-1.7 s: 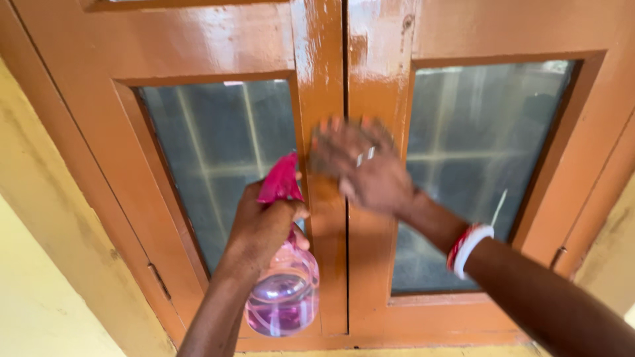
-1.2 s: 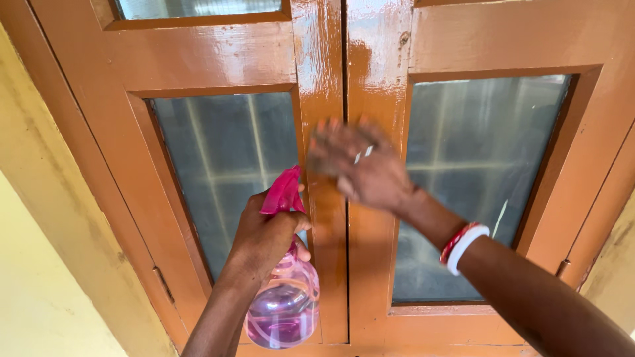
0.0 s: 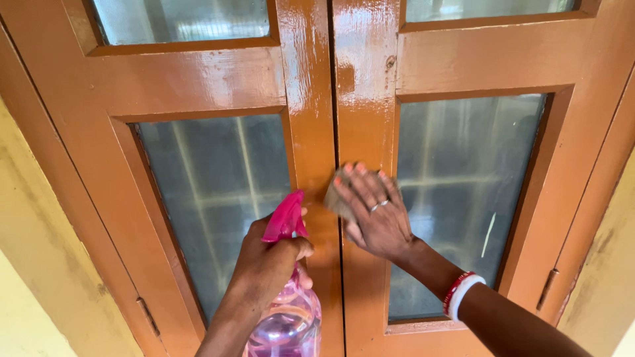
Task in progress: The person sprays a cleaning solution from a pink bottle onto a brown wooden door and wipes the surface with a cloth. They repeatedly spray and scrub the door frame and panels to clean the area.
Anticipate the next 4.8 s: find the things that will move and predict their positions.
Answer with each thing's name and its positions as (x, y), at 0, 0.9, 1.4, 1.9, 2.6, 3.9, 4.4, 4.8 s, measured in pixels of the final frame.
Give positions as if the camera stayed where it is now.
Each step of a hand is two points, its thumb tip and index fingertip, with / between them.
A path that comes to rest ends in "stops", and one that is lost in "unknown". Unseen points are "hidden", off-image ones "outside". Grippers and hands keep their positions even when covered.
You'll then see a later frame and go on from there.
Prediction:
pink spray bottle: (288, 297) (266, 305) (272, 326) (281, 323) (303, 314) (276, 321) (286, 329) (290, 336)
brown cloth: (353, 196) (323, 227) (320, 192) (343, 177) (352, 224) (327, 248) (340, 204) (345, 279)
left hand: (307, 242)/(305, 211) (280, 249)/(283, 218) (288, 265)/(286, 237) (297, 266)/(298, 236) (321, 262)/(318, 232) (292, 267)/(292, 233) (300, 276)/(299, 241) (307, 283)/(306, 250)
right hand: (350, 220)/(338, 179) (326, 247)/(289, 227) (319, 218)/(293, 186) (353, 192)/(324, 166) (352, 242)/(326, 223) (326, 274)/(298, 261) (339, 234)/(311, 206) (347, 297)/(321, 283)

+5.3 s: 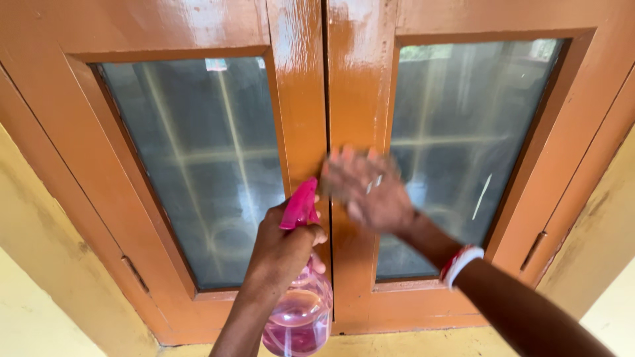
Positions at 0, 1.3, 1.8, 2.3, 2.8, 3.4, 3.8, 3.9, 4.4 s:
pink spray bottle: (301, 283) (279, 305) (286, 327) (288, 339) (299, 331) (301, 325) (307, 322) stops
brown cloth: (355, 178) (322, 230) (319, 191) (320, 213) (338, 254) (344, 207) (350, 203) (348, 158) (344, 247)
left hand: (320, 233)/(317, 197) (281, 254)/(286, 226) (288, 276)/(292, 253) (288, 282)/(290, 270) (298, 279)/(301, 265) (303, 273)/(305, 256) (312, 269)/(314, 246) stops
right hand: (351, 202)/(327, 172) (326, 249)/(299, 232) (322, 222)/(294, 195) (320, 231)/(295, 212) (339, 271)/(316, 258) (343, 231)/(326, 208) (351, 222)/(325, 199) (353, 187)/(328, 156) (344, 265)/(321, 249)

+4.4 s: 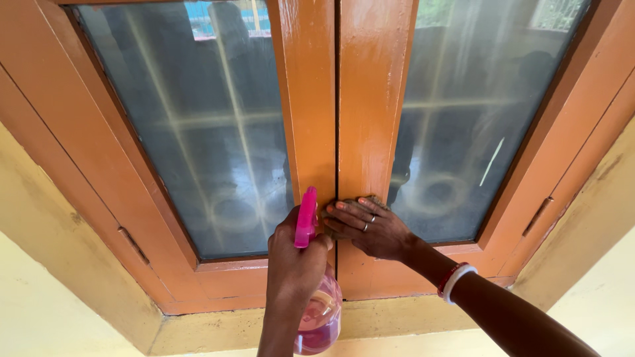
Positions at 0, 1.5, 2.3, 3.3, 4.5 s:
pink spray bottle: (316, 286) (293, 297) (308, 292) (301, 297) (290, 301)
brown cloth: (350, 216) (333, 138) (361, 136) (324, 200) (336, 200)
left hand: (322, 237)/(322, 218) (296, 248)/(299, 228) (310, 246)/(312, 220) (304, 252)/(309, 227) (298, 255)/(302, 233)
right hand: (349, 234)/(326, 218) (336, 163)/(309, 137) (358, 170)/(337, 137) (318, 224)/(299, 201) (337, 220)/(311, 204)

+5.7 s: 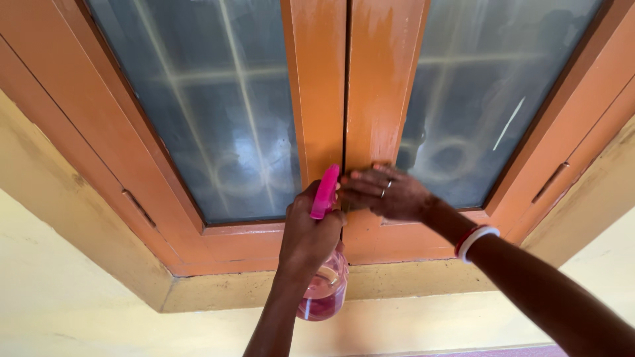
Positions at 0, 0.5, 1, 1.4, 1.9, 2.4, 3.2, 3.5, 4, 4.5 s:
pink spray bottle: (323, 258) (326, 251) (312, 250) (306, 253) (305, 252) (302, 248) (297, 229) (288, 218) (250, 104) (233, 30)
brown cloth: (365, 188) (352, 158) (345, 83) (342, 189) (325, 84) (347, 149) (342, 148) (327, 82) outside outside
left hand: (338, 212)/(340, 187) (339, 208)/(339, 183) (319, 206)/(319, 182) (318, 211)/(316, 181) (313, 210)/(313, 181) (316, 201)/(314, 169) (308, 176)/(309, 157) (298, 173)/(299, 142) (276, 16)/outside outside
right hand: (370, 203)/(340, 191) (350, 186)/(327, 165) (340, 124)/(315, 82) (332, 207)/(313, 198) (325, 119)/(295, 78) (349, 167)/(320, 148) (340, 170)/(314, 144) (322, 117)/(293, 77) outside outside

